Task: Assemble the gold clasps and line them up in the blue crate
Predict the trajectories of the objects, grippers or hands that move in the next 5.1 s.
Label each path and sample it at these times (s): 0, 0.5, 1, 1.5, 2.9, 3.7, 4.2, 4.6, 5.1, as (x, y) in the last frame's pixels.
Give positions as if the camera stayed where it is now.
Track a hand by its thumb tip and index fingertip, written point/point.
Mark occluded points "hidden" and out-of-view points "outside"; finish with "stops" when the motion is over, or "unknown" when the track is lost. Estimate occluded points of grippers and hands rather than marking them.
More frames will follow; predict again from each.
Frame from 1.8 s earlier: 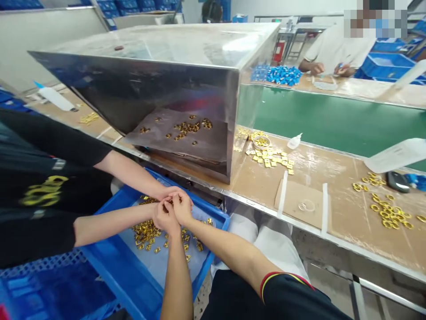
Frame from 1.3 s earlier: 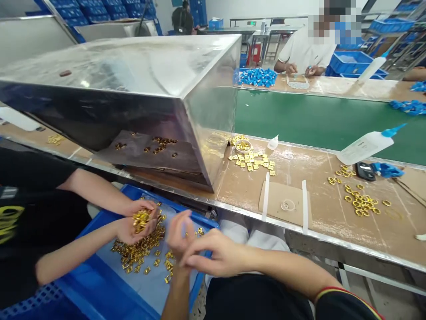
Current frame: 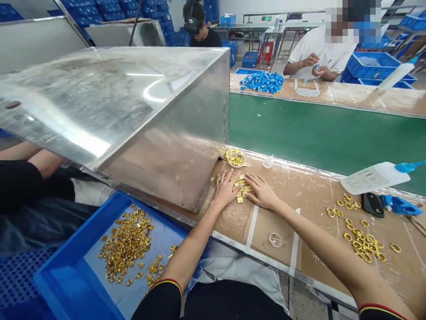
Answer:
small handful of gold square plates: hidden hidden hidden hidden (226, 217) (121, 247) hidden hidden hidden
left hand: (239, 185)/(238, 175) (233, 202)/(229, 188) (242, 207)/(237, 196) (227, 201)/(223, 196) (231, 215)/(224, 217) (109, 263)/(112, 252) (154, 305)/(144, 299) (131, 240)/(124, 236) (142, 255)/(136, 249)
right hand: (244, 192)/(241, 177) (243, 185)/(238, 176) (259, 308)/(248, 296) (259, 293)/(247, 288) (245, 291)/(241, 287) (181, 266)/(184, 265) (179, 285)/(188, 289) (184, 286)/(193, 286) (192, 290)/(190, 286)

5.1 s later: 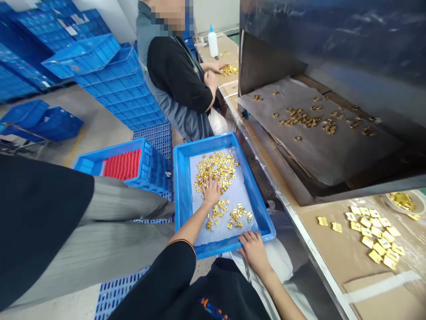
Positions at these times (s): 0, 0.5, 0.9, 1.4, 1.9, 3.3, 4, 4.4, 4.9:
left hand: (220, 185)/(217, 176) (219, 203)/(217, 193) (201, 168)/(202, 164) (200, 160)/(197, 157) (194, 162)/(192, 157) (195, 165)/(192, 161) (195, 164)/(191, 163) (192, 161)/(189, 158) (193, 166)/(189, 164)
right hand: (238, 245)/(237, 241) (239, 244)/(238, 240) (244, 246)/(238, 240) (248, 250)/(239, 241) stops

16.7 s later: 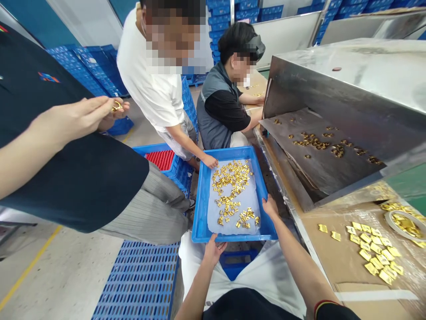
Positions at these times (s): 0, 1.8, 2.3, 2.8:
blue crate with white liner and gold clasps: (233, 196) (232, 202) (230, 196) (222, 201)
left hand: (218, 234)/(216, 232) (195, 240)/(186, 224) (212, 234)/(211, 224) (206, 235)/(209, 233)

